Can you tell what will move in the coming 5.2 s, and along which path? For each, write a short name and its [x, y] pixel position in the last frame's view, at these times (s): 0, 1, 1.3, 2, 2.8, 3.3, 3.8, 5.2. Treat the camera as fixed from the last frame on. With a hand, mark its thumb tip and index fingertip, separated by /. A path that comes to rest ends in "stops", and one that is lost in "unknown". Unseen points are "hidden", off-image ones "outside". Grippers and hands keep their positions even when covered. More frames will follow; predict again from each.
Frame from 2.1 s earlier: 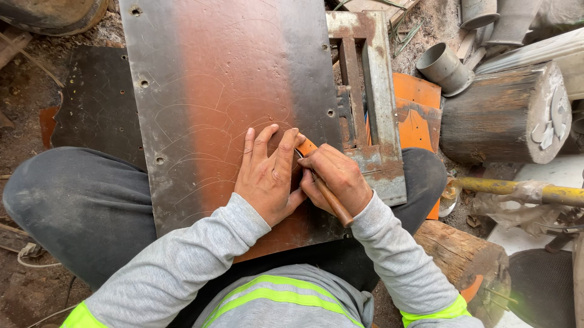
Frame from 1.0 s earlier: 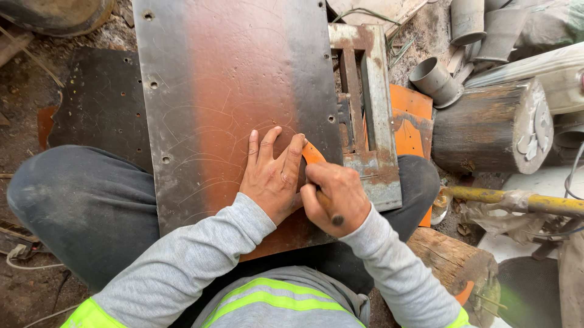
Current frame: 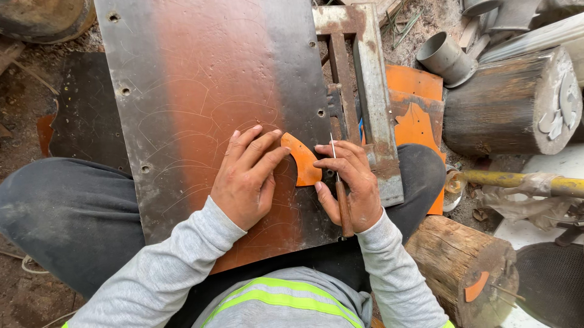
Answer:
wooden-handled scribing awl: [341, 193] [346, 192] [344, 193] [345, 193] [345, 180] [348, 182] [318, 164] [313, 153]
left hand: [268, 173]/[283, 145] [270, 174]/[288, 142] [270, 176]/[288, 142] [272, 176]/[288, 143] [296, 182]/[293, 142] [296, 186]/[290, 143] [295, 190]/[291, 142] [297, 192]/[290, 145]
right hand: [320, 183]/[319, 163] [320, 183]/[324, 168] [320, 183]/[324, 170] [319, 184]/[324, 173] [330, 174]/[326, 159] [313, 170]/[307, 164] [287, 164]/[299, 164] [286, 152]/[297, 162]

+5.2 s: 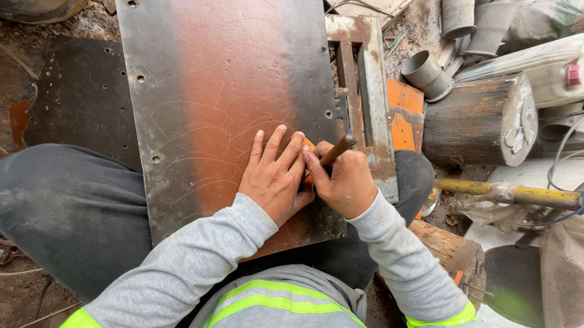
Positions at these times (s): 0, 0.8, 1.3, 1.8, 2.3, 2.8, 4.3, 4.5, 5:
small curved orange template: [308, 150] [315, 155] [308, 146] [304, 145] [310, 155] [312, 158] [313, 154] [315, 155] [258, 228]
wooden-handled scribing awl: [331, 155] [371, 158] [327, 155] [325, 158] [318, 109] [299, 107] [356, 96] [389, 100] [390, 129]
left hand: [308, 192]/[305, 146] [307, 185]/[306, 154] [302, 191]/[305, 159] [302, 190]/[304, 162] [307, 192]/[308, 168] [308, 192]/[309, 171] [307, 190]/[309, 168] [311, 190]/[314, 153] [269, 259]/[269, 236]
right hand: [306, 152]/[315, 163] [346, 144]/[343, 135] [312, 144]/[316, 134] [311, 146]/[314, 135] [298, 121]/[301, 122] [284, 124]/[290, 124] [340, 94]/[334, 105] [378, 94]/[368, 100] [381, 103]/[375, 102]

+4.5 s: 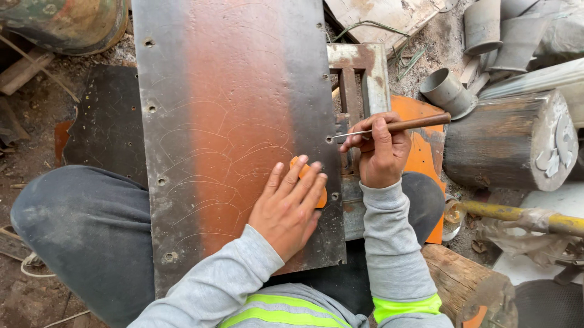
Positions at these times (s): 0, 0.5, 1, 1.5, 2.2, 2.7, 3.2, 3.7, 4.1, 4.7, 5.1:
small curved orange template: [312, 182] [248, 255] [239, 254] [239, 254] [238, 256] [346, 177] [365, 179] [365, 179] [335, 189] [336, 183] [337, 184]
wooden-handled scribing awl: [392, 127] [395, 155] [387, 149] [391, 153] [389, 156] [377, 169] [355, 199] [347, 221] [343, 214] [350, 224] [351, 228]
large black and copper-orange sheet: [239, 125] [239, 125] [239, 125] [239, 125] [239, 125] [239, 125] [236, 130] [238, 140] [241, 134] stops
left hand: [312, 215]/[315, 178] [262, 285]/[263, 261] [322, 322]/[332, 289] [324, 326]/[334, 284] [252, 285]/[258, 254] [316, 156]/[313, 146] [198, 148]/[160, 117] [165, 141]/[155, 124] [273, 179]/[297, 157] [272, 186]/[298, 165] [271, 184]/[301, 164]
right hand: [381, 121]/[371, 126] [385, 129]/[379, 127] [379, 121]/[367, 122] [381, 123]/[367, 126] [384, 125]/[369, 127] [358, 145]/[356, 142] [345, 182]/[349, 169] [319, 214]/[332, 195] [320, 211]/[324, 192] [327, 215]/[331, 203] [327, 218]/[330, 209]

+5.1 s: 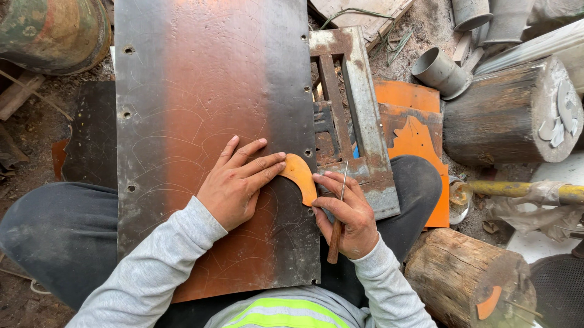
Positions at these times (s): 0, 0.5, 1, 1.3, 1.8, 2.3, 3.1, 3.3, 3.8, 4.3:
wooden-handled scribing awl: [339, 219] [340, 219] [339, 220] [339, 219] [339, 217] [342, 217] [338, 214] [337, 214] [334, 214] [327, 212]
left hand: [255, 183]/[282, 159] [257, 185]/[280, 164] [258, 186]/[281, 167] [253, 184]/[280, 166] [255, 183]/[281, 168] [253, 184]/[281, 168] [253, 182]/[280, 167] [253, 182]/[280, 167] [257, 183]/[280, 166] [303, 204]/[305, 179]

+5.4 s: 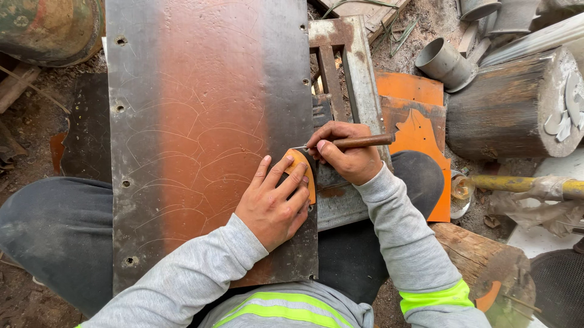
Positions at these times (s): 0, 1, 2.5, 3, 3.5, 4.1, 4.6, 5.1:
wooden-handled scribing awl: [349, 143] [353, 232] [360, 233] [317, 119] [296, 120] [312, 111] [366, 119] [331, 217]
left hand: [304, 207]/[305, 182] [303, 205]/[305, 183] [300, 200]/[305, 179] [313, 207]/[310, 182] [314, 206]/[318, 180] [312, 202]/[309, 189] [309, 203]/[309, 183] [306, 200]/[283, 149]
right hand: [321, 142]/[312, 143] [335, 209]/[328, 206] [340, 214]/[332, 213] [298, 143]/[298, 140] [279, 144]/[282, 143] [293, 132]/[295, 133] [337, 128]/[335, 127] [310, 200]/[307, 190]

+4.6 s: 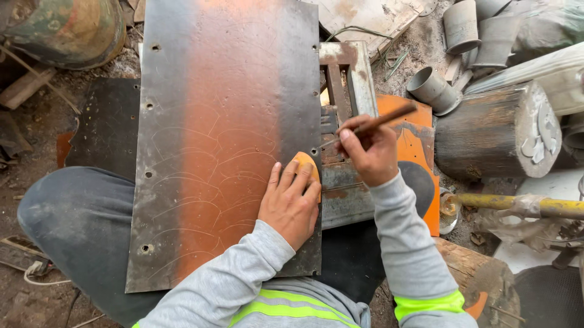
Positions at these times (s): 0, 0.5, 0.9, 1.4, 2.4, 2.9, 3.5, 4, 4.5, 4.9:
wooden-handled scribing awl: [370, 125] [337, 211] [328, 208] [323, 212] [335, 178] [358, 177] [339, 196] [337, 215] [335, 219] [330, 227]
left hand: [315, 200]/[315, 182] [311, 198]/[295, 147] [303, 194]/[295, 150] [306, 195]/[295, 149] [315, 199]/[295, 146] [317, 198]/[296, 143] [313, 198]/[297, 147] [314, 202]/[297, 149] [319, 201]/[298, 150] [319, 200]/[298, 150]
right hand: [344, 132]/[341, 131] [317, 195]/[316, 185] [308, 193]/[304, 182] [310, 196]/[310, 189] [307, 174]/[314, 159] [345, 160]/[343, 147] [316, 183]/[312, 178] [320, 198]/[320, 196] [320, 205]/[322, 208] [313, 209]/[317, 213]

